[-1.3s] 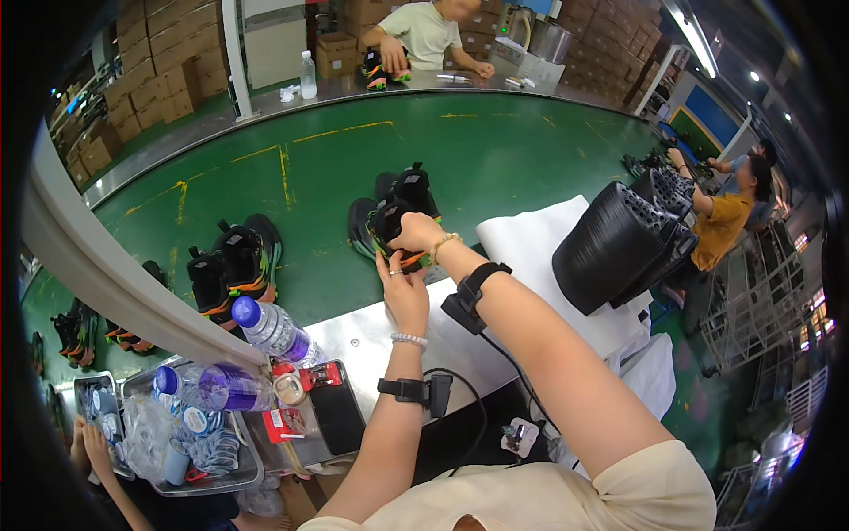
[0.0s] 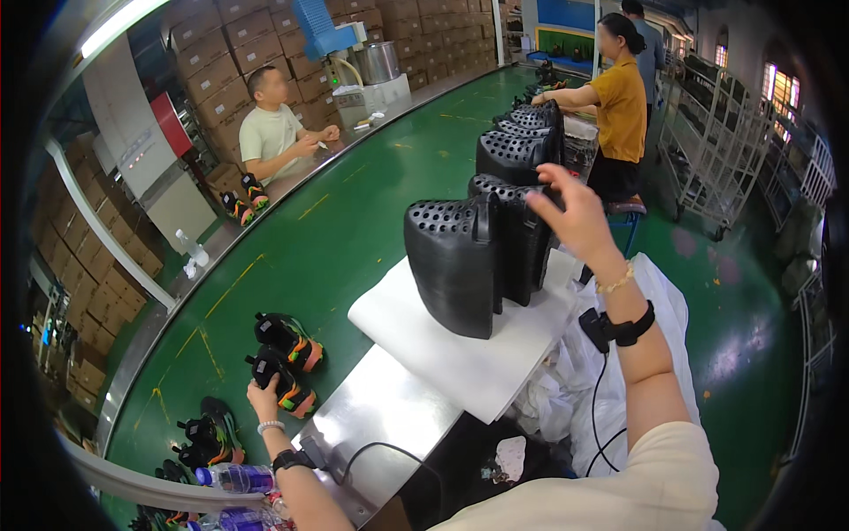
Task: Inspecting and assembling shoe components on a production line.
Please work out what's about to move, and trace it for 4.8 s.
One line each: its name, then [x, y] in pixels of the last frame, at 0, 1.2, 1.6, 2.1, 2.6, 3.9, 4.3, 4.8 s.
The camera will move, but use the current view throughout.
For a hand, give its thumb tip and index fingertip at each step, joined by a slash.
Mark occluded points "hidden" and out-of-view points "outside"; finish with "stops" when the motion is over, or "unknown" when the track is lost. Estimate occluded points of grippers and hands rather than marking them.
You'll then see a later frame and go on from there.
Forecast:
black sneaker with orange and green heel: [280, 382] [260, 401] stops
black sneaker with orange and green heel: [289, 341] [305, 358] [300, 367] [288, 365] [284, 373] [278, 381] [275, 384] [262, 389]
black perforated insole: hidden [527, 222] [528, 182] [282, 340] [280, 356] hidden hidden hidden
left hand: [276, 375]/[262, 376] [303, 395]/[305, 394] [323, 340]/[328, 349] [317, 375]/[308, 369] [324, 390]/[309, 379] [317, 391]/[302, 389] [312, 391]/[297, 390] [283, 403]/[251, 408]
right hand: [532, 198]/[543, 173] [528, 222]/[547, 190] [538, 202]/[556, 174] [309, 350]/[321, 318] [287, 371]/[293, 345] [298, 378]/[296, 365] [284, 373]/[285, 371] [334, 375]/[333, 382]

